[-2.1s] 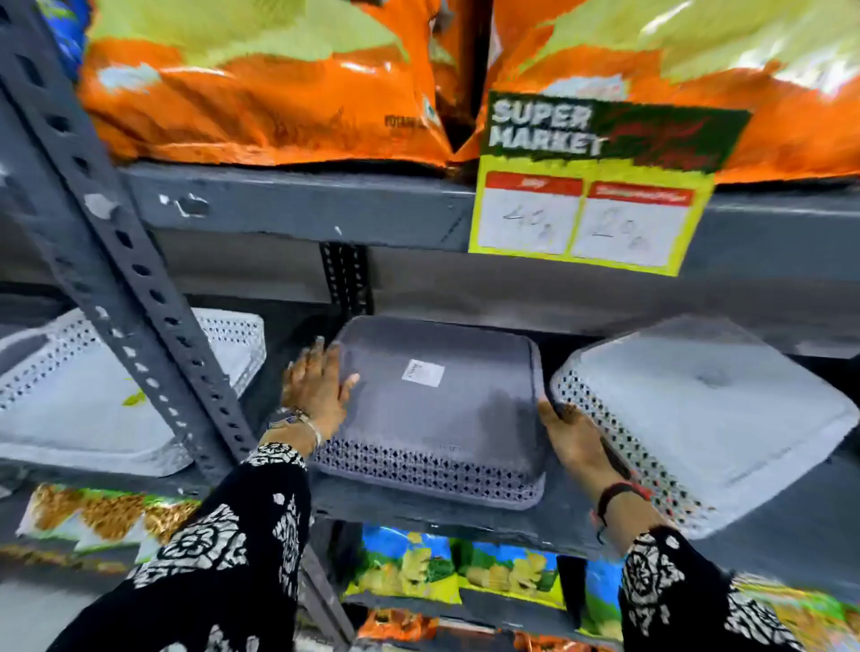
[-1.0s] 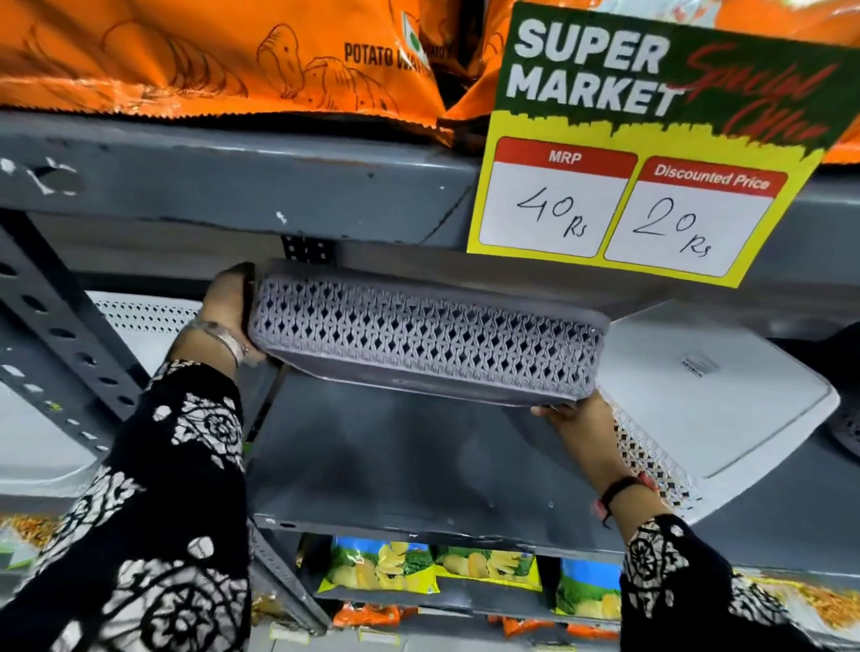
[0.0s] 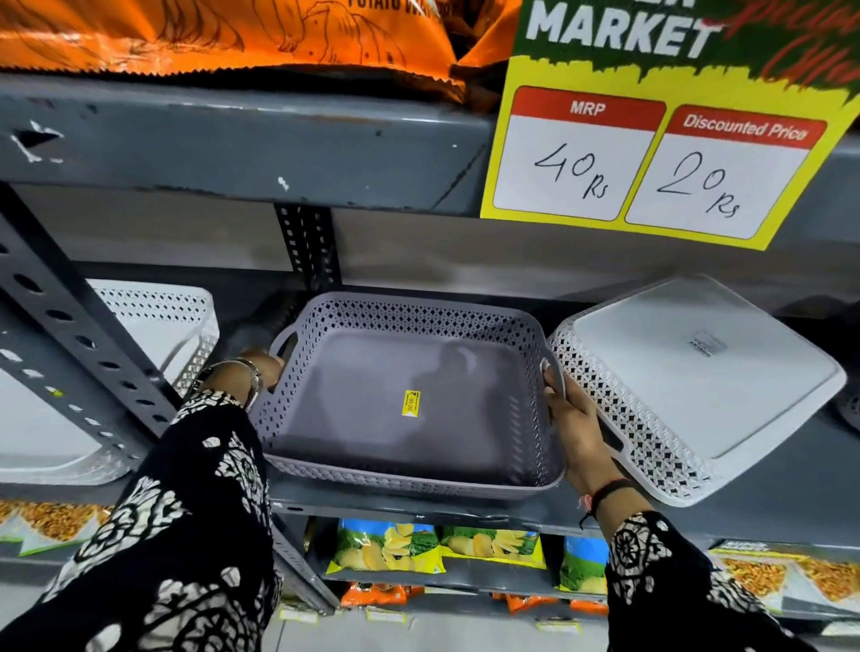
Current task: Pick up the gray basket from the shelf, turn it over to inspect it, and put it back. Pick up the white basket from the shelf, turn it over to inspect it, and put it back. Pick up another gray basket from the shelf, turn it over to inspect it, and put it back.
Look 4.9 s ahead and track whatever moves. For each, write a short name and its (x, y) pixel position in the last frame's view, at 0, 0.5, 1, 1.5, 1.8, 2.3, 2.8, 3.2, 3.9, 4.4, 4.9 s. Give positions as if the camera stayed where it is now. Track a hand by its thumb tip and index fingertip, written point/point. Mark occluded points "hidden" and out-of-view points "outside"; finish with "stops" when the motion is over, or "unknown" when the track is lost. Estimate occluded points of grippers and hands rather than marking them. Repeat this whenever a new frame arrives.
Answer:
gray perforated plastic basket: (410, 394) (383, 393) stops
white perforated plastic basket: (692, 382) (692, 382) (709, 384) (715, 368) (790, 324) (740, 408) (721, 417) (730, 417) (803, 419) stops
left hand: (273, 372)/(274, 371) (480, 299)/(456, 283) unknown
right hand: (544, 393)/(532, 373) (701, 318)/(702, 303) (834, 316)/(788, 327) (832, 309)/(787, 322) outside outside/(859, 373) (853, 406)/(847, 374) outside outside outside outside

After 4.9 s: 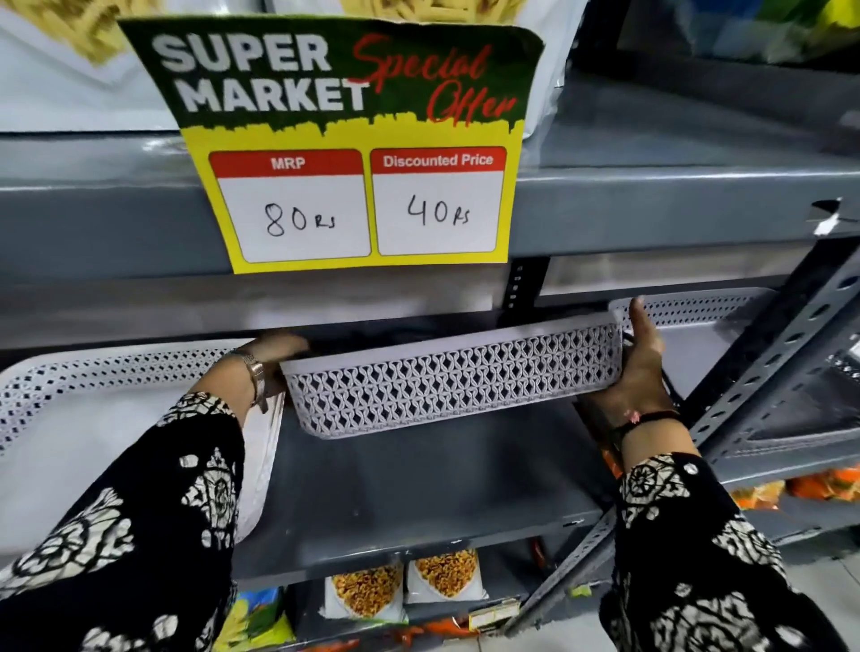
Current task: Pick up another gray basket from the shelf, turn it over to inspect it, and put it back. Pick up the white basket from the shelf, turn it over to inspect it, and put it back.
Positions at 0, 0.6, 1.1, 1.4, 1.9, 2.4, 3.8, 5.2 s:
white perforated plastic basket: (114, 457) (114, 457) (114, 457) (114, 457) (111, 460) (107, 458) (106, 470) (107, 473)
gray perforated plastic basket: (454, 376) (451, 410) (452, 417) (455, 417) (484, 416) stops
left hand: (312, 355)/(319, 364) (305, 394)/(296, 374) (303, 414)/(297, 376) (316, 386)/(297, 359) outside outside outside outside
right hand: (620, 298)/(568, 312) (582, 384)/(577, 395) (588, 404)/(581, 408) (576, 392)/(586, 375) (261, 391)/(298, 371) (274, 415)/(302, 375) (282, 432)/(279, 391) (281, 436)/(282, 393)

